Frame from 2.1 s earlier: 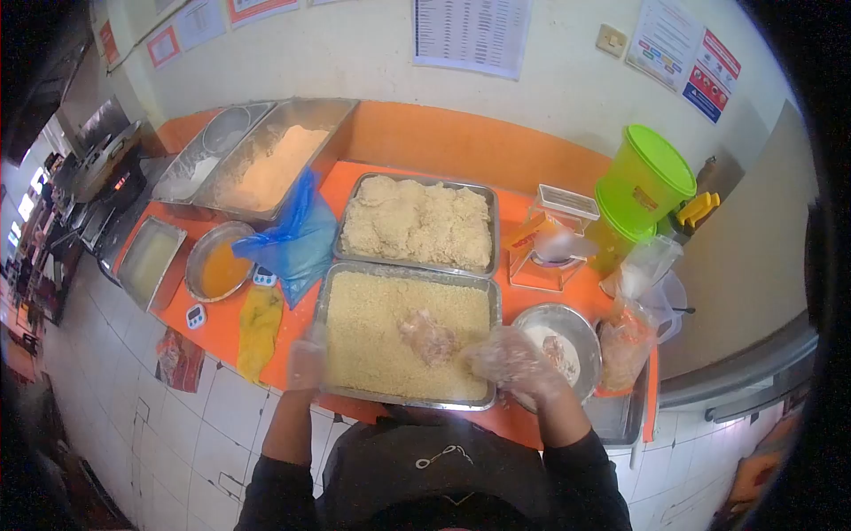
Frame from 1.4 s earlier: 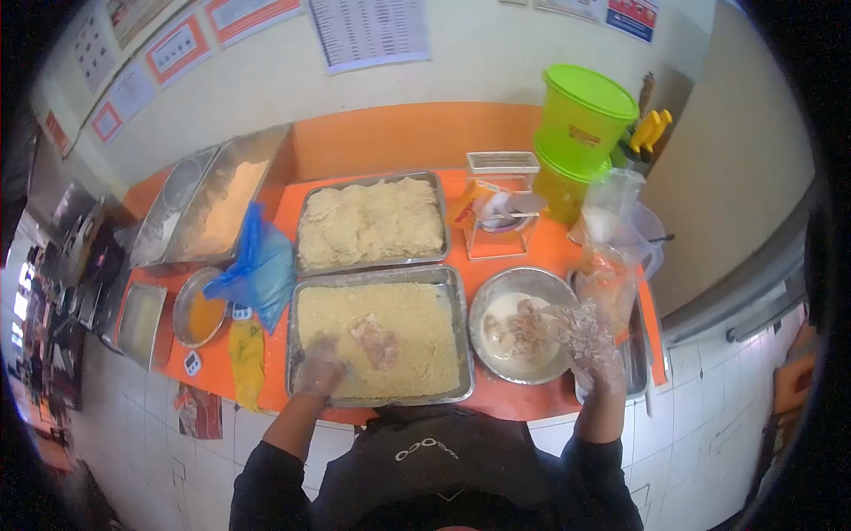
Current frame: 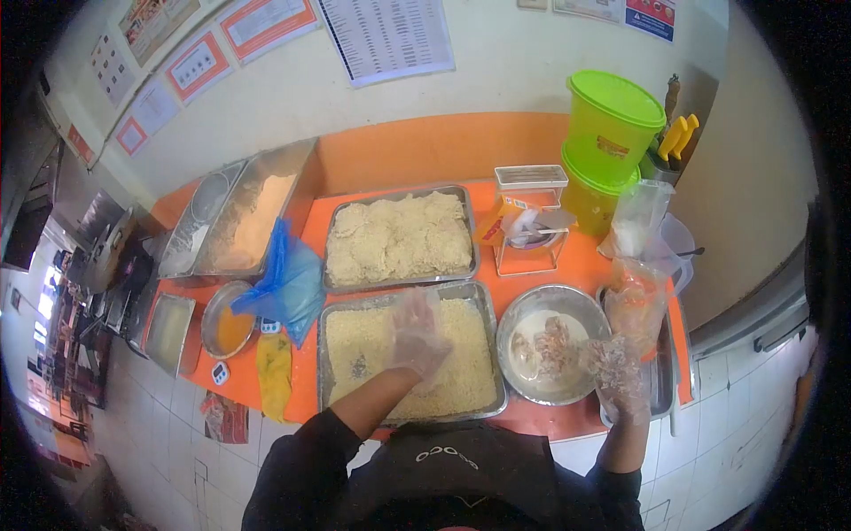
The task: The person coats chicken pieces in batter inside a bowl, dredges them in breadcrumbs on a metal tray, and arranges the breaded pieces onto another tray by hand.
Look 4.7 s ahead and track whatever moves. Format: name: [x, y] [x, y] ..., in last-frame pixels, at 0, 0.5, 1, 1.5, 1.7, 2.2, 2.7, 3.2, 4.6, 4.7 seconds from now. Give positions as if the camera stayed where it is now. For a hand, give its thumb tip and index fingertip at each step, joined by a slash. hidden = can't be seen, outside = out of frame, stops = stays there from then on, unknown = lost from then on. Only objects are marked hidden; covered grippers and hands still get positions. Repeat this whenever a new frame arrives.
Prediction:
chicken piece: hidden hidden [424, 366] [432, 370] [432, 370] [432, 370] [430, 365] [429, 362] [378, 216] [379, 216]
left hand: [445, 337]/[426, 300] [412, 321]/[392, 288] [435, 377]/[427, 376] [377, 363]/[365, 343] [384, 386]/[373, 358] [411, 376]/[403, 348] [467, 360]/[457, 317] [407, 338]/[401, 322] [378, 195]/[380, 180] [381, 186]/[379, 177]

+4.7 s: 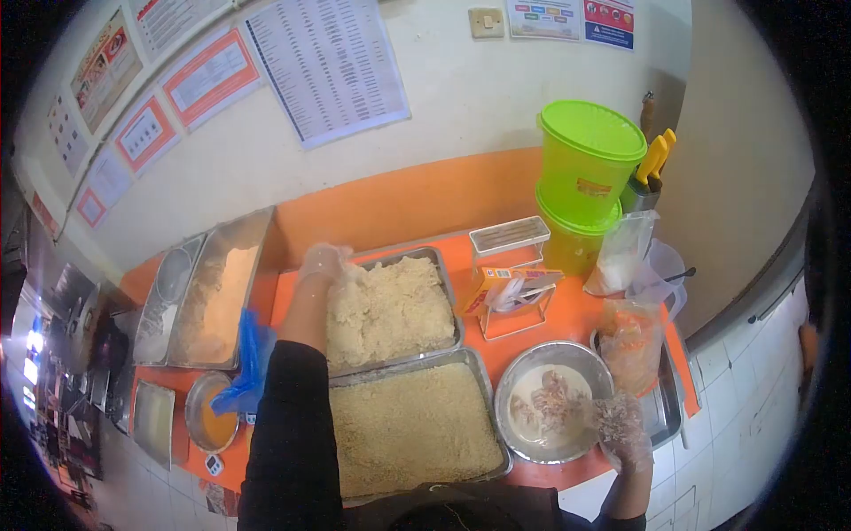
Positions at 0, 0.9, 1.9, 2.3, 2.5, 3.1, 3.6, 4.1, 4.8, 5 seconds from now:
chicken piece: [350, 289] [325, 294] [325, 294] [325, 294] [325, 294] [325, 294] [325, 294] [325, 294] hidden hidden
chicken piece: [549, 408] [550, 404] [562, 449] [509, 432] [432, 416] [402, 460] [402, 460] [402, 460] hidden hidden
left hand: [347, 263]/[344, 252] [307, 395]/[288, 373] [280, 477]/[276, 466] [281, 481]/[266, 472] [312, 487]/[293, 473] [329, 470]/[308, 451] [393, 446]/[380, 420] [382, 478]/[379, 456] [447, 419]/[411, 390] [435, 416]/[392, 389]
right hand: [593, 418]/[599, 408] [547, 400]/[548, 392] [590, 437]/[581, 433] [525, 437]/[517, 410] [454, 440]/[451, 432] [558, 419]/[539, 409] [558, 447]/[556, 419] [575, 440]/[575, 424] [575, 439]/[577, 420] [571, 432]/[572, 415]

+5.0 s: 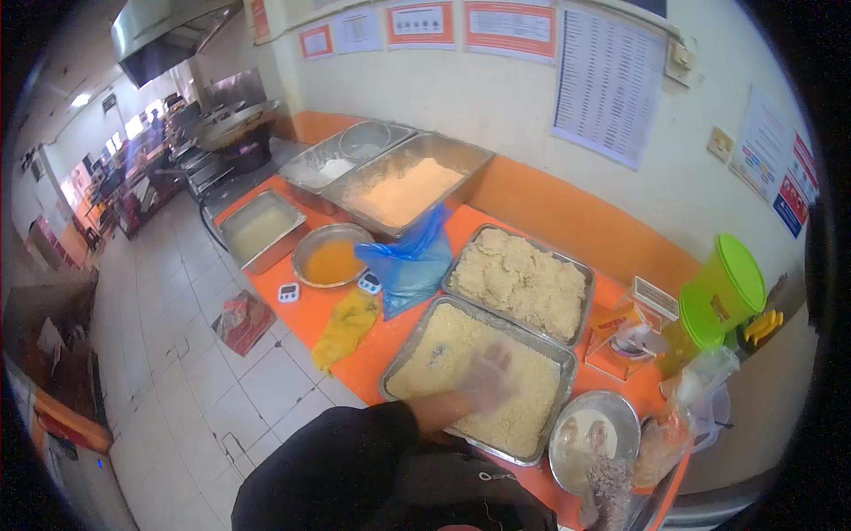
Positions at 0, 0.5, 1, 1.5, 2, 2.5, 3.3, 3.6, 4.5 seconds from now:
chicken piece: hidden hidden [474, 400] [522, 388] [522, 388] [527, 378] [534, 363] [557, 290] [557, 259]
left hand: [529, 381]/[516, 339] [517, 379]/[501, 344] [490, 414]/[489, 410] [526, 359]/[525, 319] [470, 397]/[479, 381] [519, 403]/[524, 377] [510, 370]/[525, 355] [540, 290]/[551, 280] [565, 264]/[564, 259]

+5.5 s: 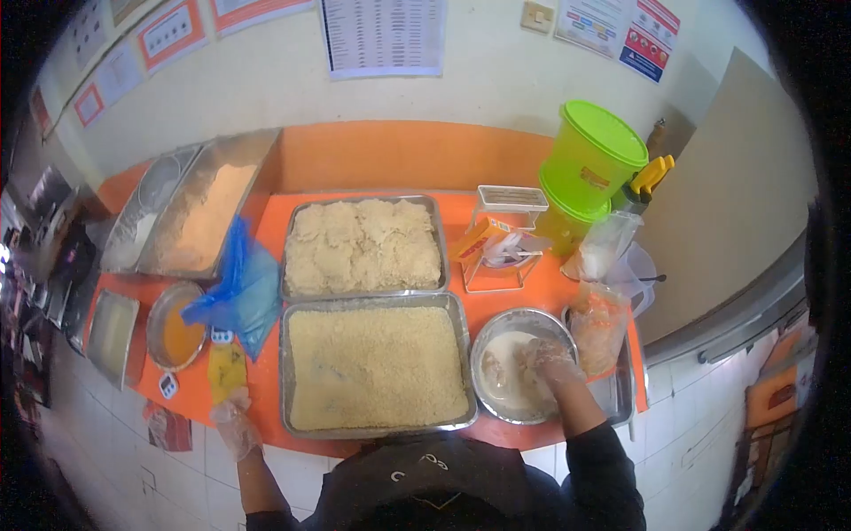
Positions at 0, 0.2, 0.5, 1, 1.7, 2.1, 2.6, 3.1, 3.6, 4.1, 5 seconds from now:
chicken piece: [532, 358] [525, 362] [514, 377] [515, 372] [530, 369] [539, 366] [528, 357] [529, 351] [493, 380] [393, 370] [387, 386]
left hand: [231, 400]/[234, 395] [245, 409]/[250, 401] [248, 406]/[251, 406] [247, 406]/[255, 405] [254, 404]/[255, 409] [249, 404]/[258, 410] [251, 404]/[256, 411] [251, 405]/[258, 406] [251, 406]/[258, 408] [256, 386]/[260, 386] [340, 395]/[324, 369]
right hand: [526, 353]/[528, 351] [521, 366]/[522, 357] [522, 382]/[516, 370] [519, 368]/[516, 354] [545, 362]/[535, 351] [541, 355]/[532, 350] [535, 373]/[530, 357] [556, 341]/[542, 332] [499, 385]/[495, 373] [424, 402]/[411, 385] [538, 384]/[535, 363]

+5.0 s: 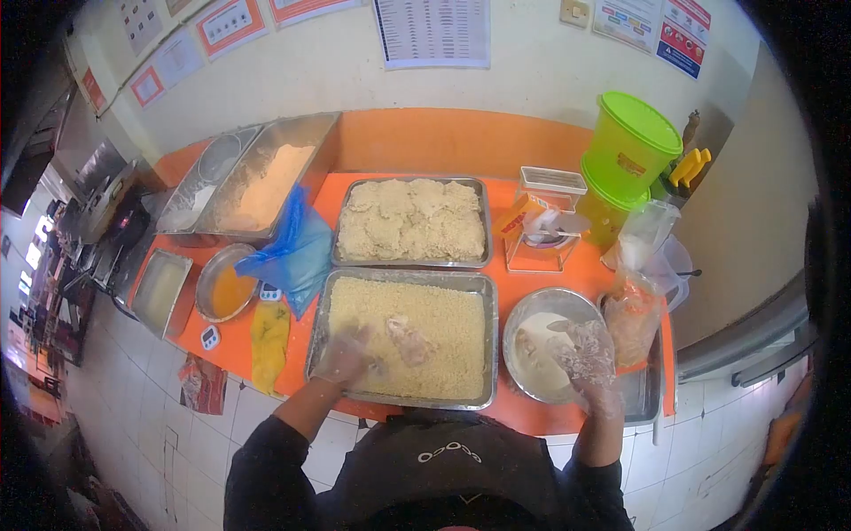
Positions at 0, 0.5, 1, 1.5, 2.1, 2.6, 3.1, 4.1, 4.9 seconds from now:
left hand: [375, 356]/[364, 329] [418, 320]/[409, 288] [412, 289]/[395, 259] [380, 356]/[372, 326] [445, 346]/[436, 307] [465, 310]/[445, 269] [408, 306]/[403, 277] [407, 343]/[391, 308] [449, 361]/[441, 319]
right hand: [563, 354]/[562, 332] [579, 359]/[579, 340] [571, 361]/[573, 342] [577, 370]/[582, 350] [582, 367]/[582, 351] [580, 367]/[583, 350] [586, 361]/[589, 342] [582, 370]/[585, 350] [584, 360]/[587, 347]

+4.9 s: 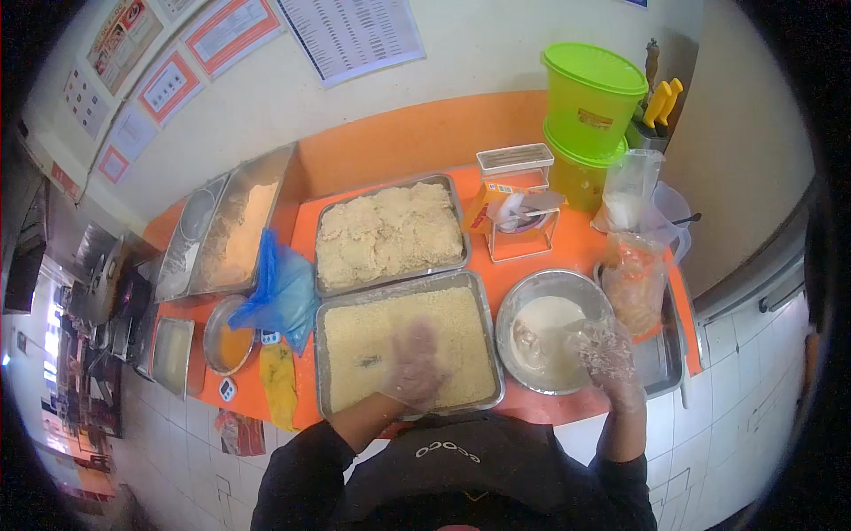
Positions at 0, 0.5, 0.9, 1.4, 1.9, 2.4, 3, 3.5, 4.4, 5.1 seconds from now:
chicken piece: hidden hidden [421, 347] [424, 329] [428, 211] [430, 200] stops
chicken piece: [525, 339] [525, 339] [525, 339] [525, 339] [525, 339] [525, 339] [529, 337] [532, 330] [553, 340] [570, 330]
left hand: [447, 370]/[430, 330] [444, 313]/[419, 280] [407, 338]/[401, 329] [422, 333]/[415, 311] [429, 202]/[433, 196] [443, 178]/[434, 170] [390, 213]/[390, 201] [285, 390]/[282, 379] [298, 396]/[303, 398] [289, 388]/[306, 398]
right hand: [581, 348]/[582, 333] [573, 350]/[573, 328] [577, 350]/[575, 334] [579, 356]/[577, 338] [585, 350]/[587, 338] [576, 343]/[582, 327] [530, 339]/[531, 336] [535, 334]/[537, 330] [566, 323]/[564, 316] [584, 303]/[577, 299]

